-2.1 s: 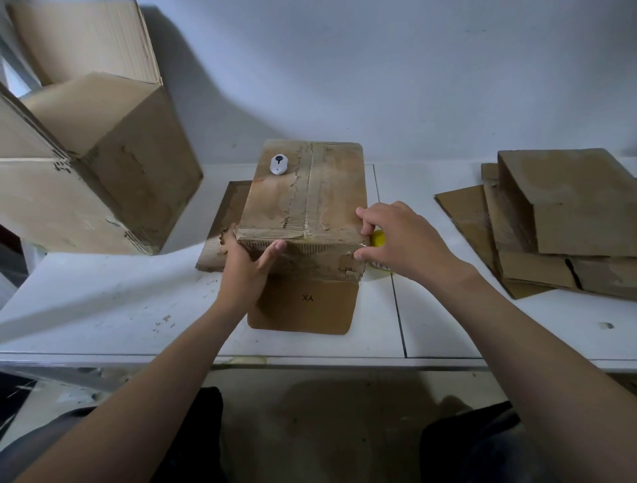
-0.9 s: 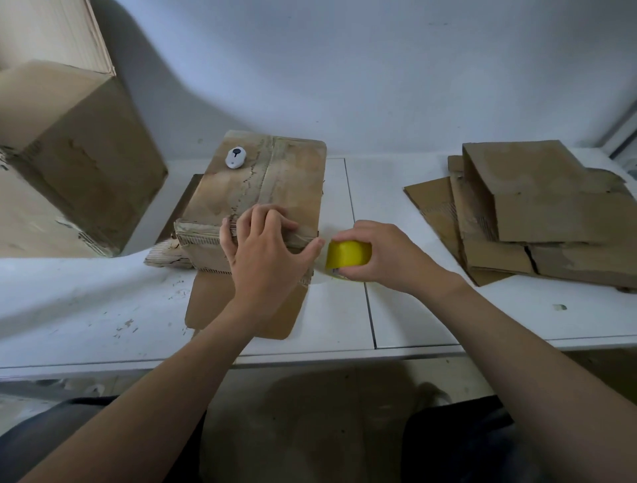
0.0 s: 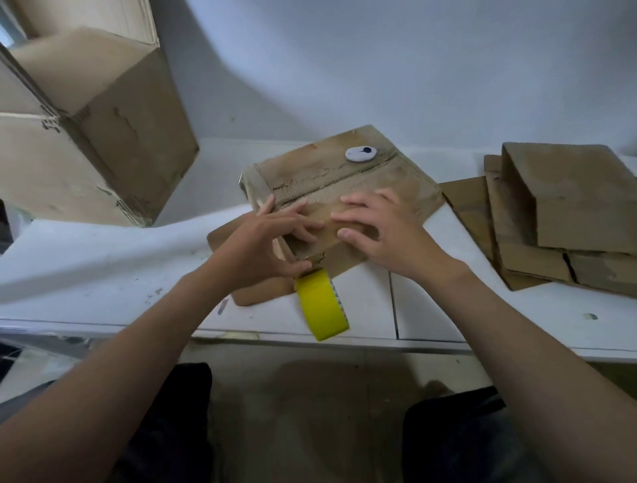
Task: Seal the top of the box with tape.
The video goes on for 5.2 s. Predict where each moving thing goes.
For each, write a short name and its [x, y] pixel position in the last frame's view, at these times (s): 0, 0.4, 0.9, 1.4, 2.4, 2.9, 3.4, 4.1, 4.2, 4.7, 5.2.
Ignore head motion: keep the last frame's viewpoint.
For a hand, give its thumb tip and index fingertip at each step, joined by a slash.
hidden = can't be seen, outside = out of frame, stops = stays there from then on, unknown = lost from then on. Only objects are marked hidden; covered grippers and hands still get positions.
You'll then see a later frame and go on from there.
medium worn cardboard box: [338, 199] [334, 184] [329, 183] [321, 184] stops
yellow tape roll: [321, 304] [272, 263] [273, 263] [278, 263] [277, 276] [277, 278] [273, 278] [278, 282] [279, 283] [278, 288] [250, 302]
small white oval cutter: [360, 153] [360, 153] [360, 153] [360, 153] [360, 153] [342, 162] [307, 169] [272, 229] [269, 230] [294, 235] [310, 177]
left hand: [311, 268]/[315, 243] [269, 217]/[252, 210] [261, 222]/[263, 227] [267, 235]/[258, 219] [270, 242]/[273, 245] [271, 246]/[274, 247] [270, 245]/[270, 245] [272, 247]/[272, 248] [272, 248]/[272, 249] [273, 254]/[272, 253] [253, 265]/[255, 265]
right hand: [340, 229]/[333, 214] [321, 227]/[311, 204] [309, 226]/[307, 207] [253, 226]/[282, 206] [303, 173]/[308, 167] [345, 167]/[346, 161] [305, 172]/[307, 170] [266, 238]/[266, 230] [263, 236]/[263, 229] [292, 244]/[302, 239] [303, 170]/[317, 150]

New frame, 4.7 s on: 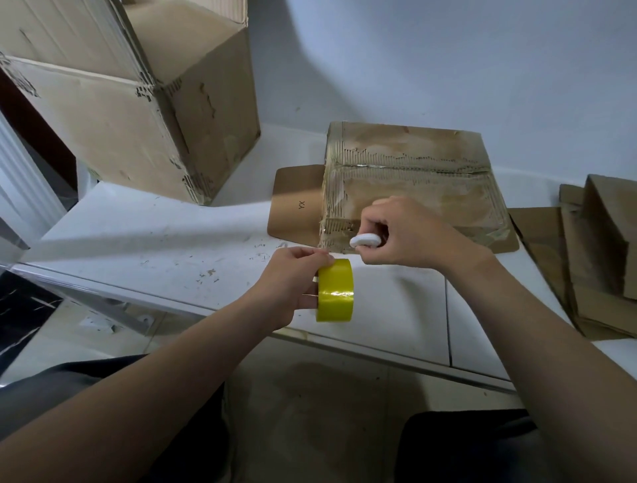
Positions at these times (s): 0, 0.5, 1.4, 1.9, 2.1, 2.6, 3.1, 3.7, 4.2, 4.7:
yellow tape roll: [334, 291] [305, 301] [296, 290] [298, 286] [300, 282] [340, 280] [424, 295] [443, 293] [442, 289] [425, 293]
small white oval cutter: [365, 241] [387, 182] [393, 180] [393, 180] [393, 180] [396, 189] [523, 247] [523, 309] hidden hidden
left hand: [335, 256]/[331, 254] [314, 263]/[314, 263] [300, 252]/[303, 253] [301, 250]/[303, 251] [304, 248]/[305, 247] [348, 246]/[349, 240] [441, 264]/[441, 258] [451, 269]/[457, 260] [444, 259]/[449, 246] [438, 253]/[433, 244]
right hand: [359, 248]/[370, 245] [380, 174]/[396, 154] [335, 229]/[348, 202] [323, 211]/[350, 209] [325, 218]/[346, 203] [398, 195]/[396, 184] [516, 252]/[528, 258] [511, 292]/[523, 301] [455, 245]/[462, 256] [439, 245]/[442, 254]

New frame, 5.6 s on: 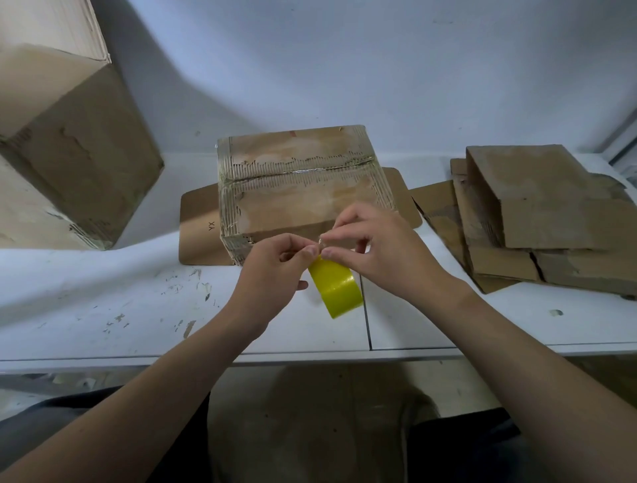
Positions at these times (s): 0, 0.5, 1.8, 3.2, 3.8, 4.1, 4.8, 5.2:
medium worn cardboard box: [301, 191] [301, 191] [301, 191] [274, 144] [276, 150] [251, 151] [232, 154] [233, 157]
yellow tape roll: [335, 285] [312, 279] [113, 275] [126, 282] stops
left hand: [312, 245]/[320, 250] [306, 245]/[290, 221] [187, 224]/[174, 217] [145, 128]/[161, 156] [188, 206]/[190, 165] [204, 212]/[181, 151] [218, 203]/[194, 154] [314, 232]/[314, 174]
right hand: [321, 251]/[318, 242] [311, 237]/[309, 241] [291, 205]/[294, 214] [379, 127]/[375, 171] [350, 204]/[361, 168] [323, 203]/[321, 161] [291, 220]/[288, 171] [371, 230]/[374, 186]

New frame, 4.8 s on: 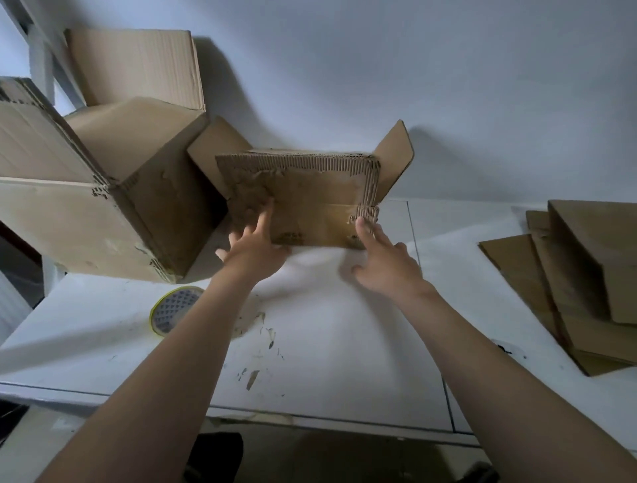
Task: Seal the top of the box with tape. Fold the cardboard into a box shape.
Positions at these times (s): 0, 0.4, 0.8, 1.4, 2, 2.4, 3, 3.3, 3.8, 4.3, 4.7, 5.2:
medium worn cardboard box: [302, 197] [313, 209] stops
small cardboard box with label: [602, 254] [602, 254] [634, 251] [609, 255] [583, 202] [406, 238] [320, 302] [317, 288] [339, 277] [336, 293] [335, 297] [344, 303]
left hand: [288, 247]/[270, 198] [390, 287]/[395, 227] [545, 297]/[552, 244] outside/[636, 258] [619, 161]/[627, 149] [441, 139]/[486, 139] [338, 226]/[343, 219] [349, 270]/[360, 254] [320, 316]/[325, 257] [323, 317]/[312, 254] [314, 318]/[310, 274] [320, 331]/[329, 289]
right hand: [359, 268]/[359, 219] [451, 290]/[455, 241] outside outside outside [606, 219]/[620, 285] [399, 258]/[397, 254] [397, 254]/[392, 245] [402, 272]/[397, 275] [409, 286]/[404, 295] [404, 287]/[402, 303] [376, 271]/[363, 206]

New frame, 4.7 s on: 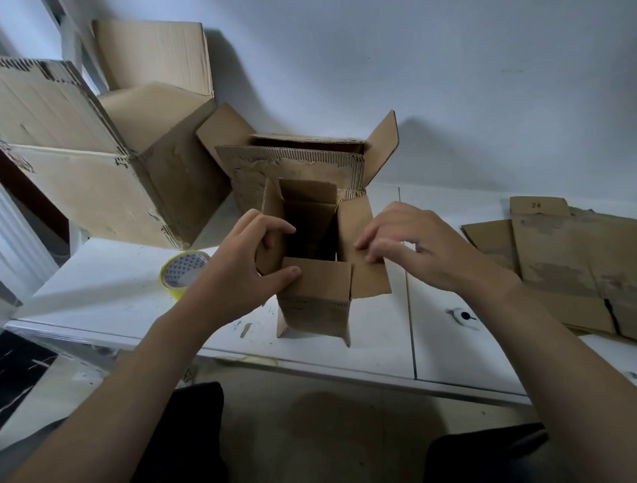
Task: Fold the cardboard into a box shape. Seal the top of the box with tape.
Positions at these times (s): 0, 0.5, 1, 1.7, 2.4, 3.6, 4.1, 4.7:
yellow tape roll: [185, 273] [185, 273] [185, 273] [185, 273] hidden [339, 223] [358, 223] [363, 219]
small cardboard box with label: [318, 259] [322, 264] [318, 266] [317, 273] [298, 287] [352, 281] [357, 282] [357, 282]
left hand: [295, 269]/[293, 231] [299, 279]/[307, 243] [312, 287]/[308, 225] [287, 258]/[302, 236] [227, 262]/[229, 256] [312, 213]/[323, 203] [324, 215]/[330, 226] [328, 209]/[328, 222]
right hand: [366, 240]/[368, 258] [351, 233]/[342, 177] [341, 214]/[324, 204] [291, 268]/[318, 221] [304, 307]/[306, 245] [353, 253]/[358, 237] [370, 200]/[366, 191] [373, 217]/[375, 169]

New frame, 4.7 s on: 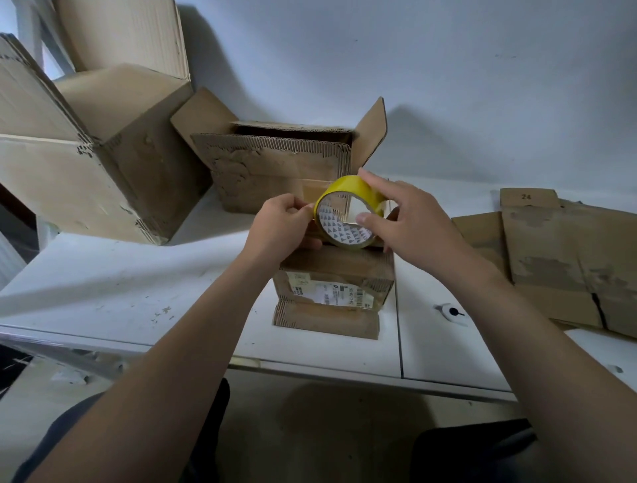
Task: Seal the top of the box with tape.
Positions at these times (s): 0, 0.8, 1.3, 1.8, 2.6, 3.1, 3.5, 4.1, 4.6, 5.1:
yellow tape roll: [349, 212] [342, 223] [338, 228] [352, 227] [347, 230] [339, 229] [337, 231] [324, 232] [327, 235] [305, 238]
small cardboard box with label: [331, 279] [331, 279] [331, 279] [331, 279] [331, 287] [324, 286] [328, 286] [319, 289] [316, 290] [298, 293]
left hand: [311, 202]/[312, 217] [291, 222]/[294, 235] [274, 225]/[277, 241] [251, 238]/[256, 251] [253, 265]/[256, 276] [283, 271]/[286, 285] [291, 276]/[272, 282] [308, 273]/[272, 230] [310, 276]/[272, 225] [288, 277]/[272, 226]
right hand: [358, 211]/[360, 160] [366, 223]/[341, 181] [370, 225]/[331, 188] [380, 231]/[338, 204] [378, 234]/[332, 204] [373, 231]/[334, 203] [387, 236]/[350, 196] [358, 240]/[351, 203] [358, 239]/[351, 205] [338, 254]/[335, 217]

